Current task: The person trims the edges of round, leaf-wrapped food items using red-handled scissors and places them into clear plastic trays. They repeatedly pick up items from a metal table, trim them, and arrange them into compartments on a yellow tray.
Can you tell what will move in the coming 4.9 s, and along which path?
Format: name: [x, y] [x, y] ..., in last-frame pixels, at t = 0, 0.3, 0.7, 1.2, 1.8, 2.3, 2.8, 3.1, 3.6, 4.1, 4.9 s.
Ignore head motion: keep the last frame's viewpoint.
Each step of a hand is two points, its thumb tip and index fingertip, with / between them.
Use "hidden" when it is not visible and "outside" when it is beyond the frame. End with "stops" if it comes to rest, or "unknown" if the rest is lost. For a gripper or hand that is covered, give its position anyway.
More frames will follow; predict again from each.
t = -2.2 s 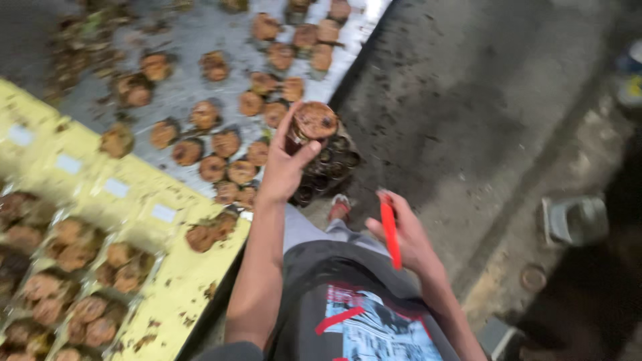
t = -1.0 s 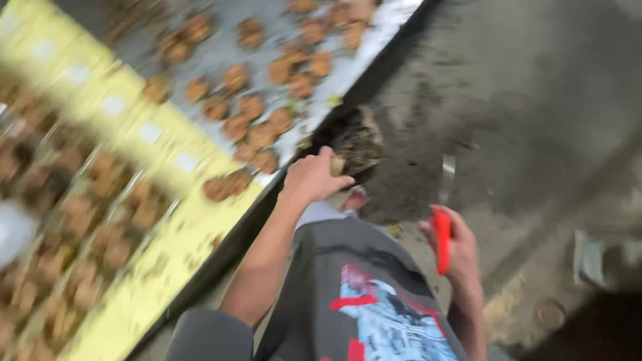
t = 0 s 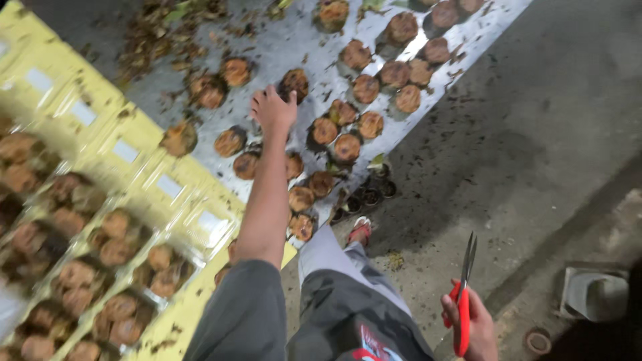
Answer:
red-handled scissors: [462, 296] [466, 297] [476, 305] [506, 316] [510, 325] [528, 328] [519, 320] [526, 328] [532, 338] [525, 323] [496, 309]
round leaf-wrapped cake: [258, 272] [225, 277] stops
round leaf-wrapped cake: [294, 84] [313, 82] [444, 206] [540, 282] [544, 289] [553, 289] [562, 298] [552, 289] [554, 292] [523, 292] [386, 248]
left hand: [293, 92]/[273, 85] [317, 87]/[302, 76] [438, 221]/[444, 180] [523, 300]/[539, 249] [535, 302]/[542, 267] [539, 306]/[546, 262] [547, 307]/[554, 268] [547, 283]/[543, 259] [556, 271]/[535, 263] [549, 256]/[507, 257] [399, 262]/[376, 242]
right hand: [445, 299]/[452, 283] [450, 300]/[457, 284] [457, 303]/[469, 275] [495, 318]/[491, 290] [499, 323]/[492, 302] [512, 331]/[510, 306] [504, 328]/[506, 304] [510, 329]/[522, 302] [514, 332]/[533, 306] [507, 331]/[513, 309] [481, 313]/[482, 295]

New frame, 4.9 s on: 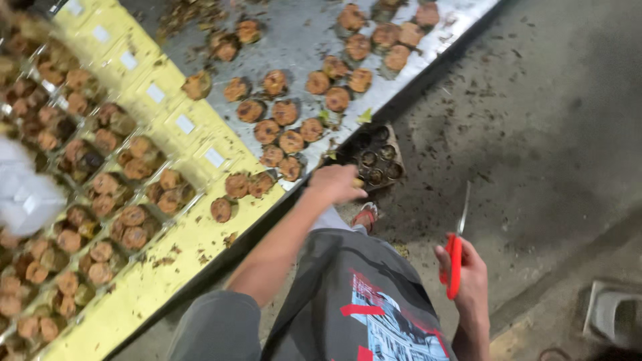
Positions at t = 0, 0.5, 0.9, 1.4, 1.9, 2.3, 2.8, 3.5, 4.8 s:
red-handled scissors: [456, 249] [382, 173] [375, 164] [406, 201] [489, 242] [499, 257] [506, 258] [508, 267] [484, 246]
round leaf-wrapped cake: [355, 183] [262, 124] stops
round leaf-wrapped cake: [248, 31] [248, 31] [253, 31] [367, 117] [463, 189] [471, 196] [462, 190] [451, 200] [448, 195]
left hand: [366, 197]/[350, 182] [258, 111]/[254, 107] [262, 38]/[243, 27] [364, 128]/[360, 104] [465, 213]/[465, 163] [466, 219]/[470, 169] [455, 190]/[465, 167] [441, 169]/[453, 188] [455, 164]/[454, 184]
right hand: [439, 250]/[446, 238] [405, 214]/[416, 205] [406, 214]/[420, 207] [411, 225]/[431, 206] [440, 241]/[450, 225] [443, 249]/[447, 243] [445, 254]/[453, 237] [442, 253]/[462, 235] [432, 243]/[437, 225]

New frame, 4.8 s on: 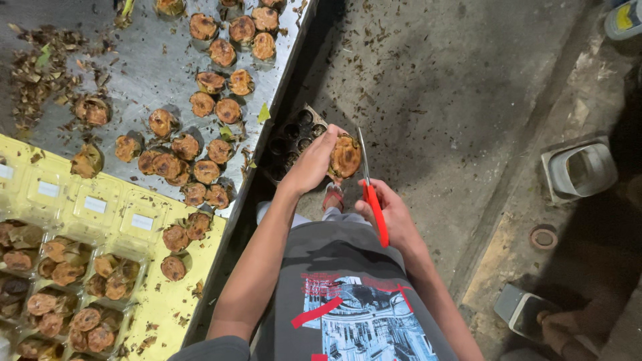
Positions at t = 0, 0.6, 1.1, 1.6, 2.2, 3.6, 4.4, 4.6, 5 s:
red-handled scissors: [371, 195] [377, 197] [372, 193] [365, 193] [215, 93] [171, 64] stops
round leaf-wrapped cake: [344, 156] [347, 137] [349, 158] [292, 166] [205, 236] [122, 336] outside outside outside
left hand: [334, 125]/[350, 142] [339, 126]/[343, 121] [341, 133]/[353, 142] [304, 172]/[290, 158] [214, 236]/[202, 228] outside outside outside outside
right hand: [356, 204]/[359, 184] [359, 205]/[365, 183] [359, 205]/[359, 186] [345, 206]/[352, 188] [201, 102]/[205, 93] [87, 338]/[94, 318] [5, 327]/[28, 315] outside/[17, 314] outside

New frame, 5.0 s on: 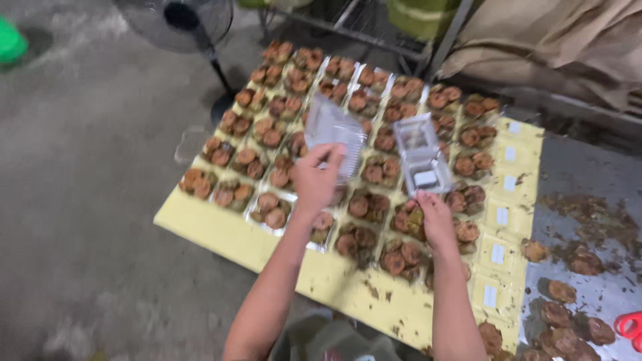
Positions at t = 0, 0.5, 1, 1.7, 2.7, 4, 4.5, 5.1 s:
round leaf-wrapped cake: [417, 221] [411, 313] [408, 327] [430, 274] hidden [261, 279] [267, 259] [256, 239]
clear plastic clamshell container: [334, 135] [370, 245] [369, 263] [268, 209] [212, 204] [187, 217] [183, 216] [190, 217]
clear plastic clamshell container: hidden hidden hidden hidden hidden [248, 260] [243, 254] [234, 236]
clear plastic clamshell container: hidden hidden hidden [382, 224] [370, 197] stops
left hand: [342, 149]/[342, 146] [390, 303]/[390, 287] [383, 299]/[384, 293] [248, 219]/[253, 213] [215, 241]/[222, 242] [207, 223]/[218, 218] [162, 225]/[152, 229] [193, 235]/[187, 239]
right hand: [423, 194]/[412, 203] [402, 287]/[399, 275] [408, 297]/[408, 287] [434, 253]/[427, 242] [227, 236]/[236, 241] [264, 260]/[265, 265] [261, 242]/[268, 249] [245, 219]/[253, 229]

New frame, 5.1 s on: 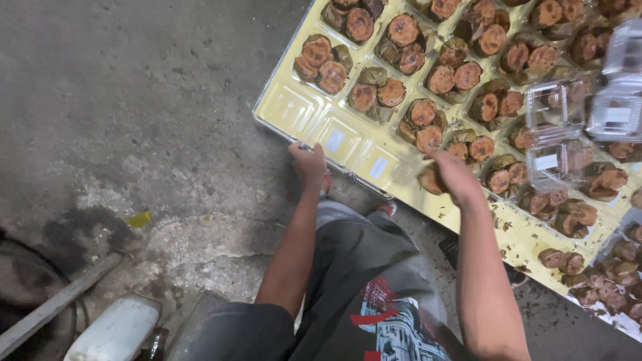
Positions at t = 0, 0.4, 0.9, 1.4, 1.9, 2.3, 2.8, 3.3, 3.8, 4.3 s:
round leaf-wrapped cake: [551, 258] [551, 258] [551, 258] [551, 258] [551, 258] [554, 255] [477, 227] [347, 132] [357, 137] [357, 137]
round leaf-wrapped cake: [432, 179] [318, 128] [283, 108] stops
round leaf-wrapped cake: [572, 263] [572, 263] [572, 263] [572, 263] [572, 263] [574, 262] [575, 261] [511, 253] [537, 274] hidden
clear plastic clamshell container: [557, 135] [557, 135] [557, 135] [557, 135] [557, 135] [557, 135] [557, 135] [557, 135] [556, 135] [550, 180]
left hand: [318, 147]/[302, 147] [327, 143]/[309, 145] [327, 144]/[309, 145] [340, 178]/[330, 193] [478, 253]/[469, 234] [558, 266]/[574, 250] [496, 238]/[477, 213] [365, 134]/[352, 113] [543, 147]/[532, 141] [534, 184]/[529, 181]
right hand: [424, 154]/[419, 162] [323, 124]/[326, 121] [386, 186]/[378, 180] [471, 297]/[449, 296] [550, 302]/[553, 301] [567, 269]/[599, 259] [567, 268]/[600, 259] [509, 251]/[530, 253] [531, 272]/[548, 271] [584, 251]/[594, 247]

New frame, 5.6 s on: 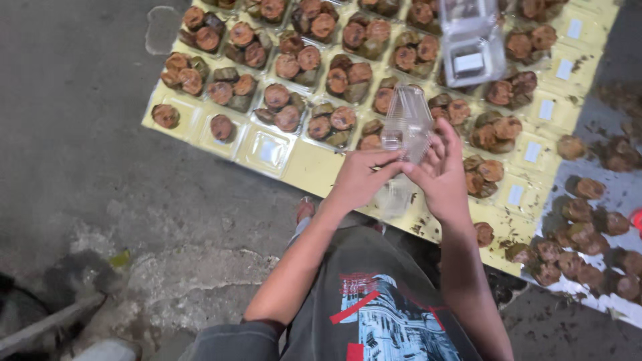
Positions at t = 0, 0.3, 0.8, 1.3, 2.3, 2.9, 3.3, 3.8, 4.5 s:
clear plastic clamshell container: [403, 148] [389, 151] [384, 158] [386, 148] [454, 162] [365, 185] [333, 176] [332, 178] [337, 180]
clear plastic clamshell container: hidden hidden hidden hidden [301, 195] [289, 158] [282, 157] [288, 160] [288, 160]
left hand: [401, 168]/[399, 153] [390, 178]/[392, 162] [382, 181]/[385, 168] [393, 177]/[392, 164] [278, 178]/[279, 184] [271, 124]/[269, 136] [282, 138]/[265, 131] [298, 164]/[276, 138] [305, 169]/[277, 139]
right hand: [405, 167]/[438, 122] [397, 170]/[418, 126] [394, 175]/[419, 137] [402, 176]/[403, 166] [524, 167]/[509, 153] [349, 140]/[350, 142] [305, 152]/[309, 144] [343, 165]/[353, 150] [462, 226]/[500, 222]

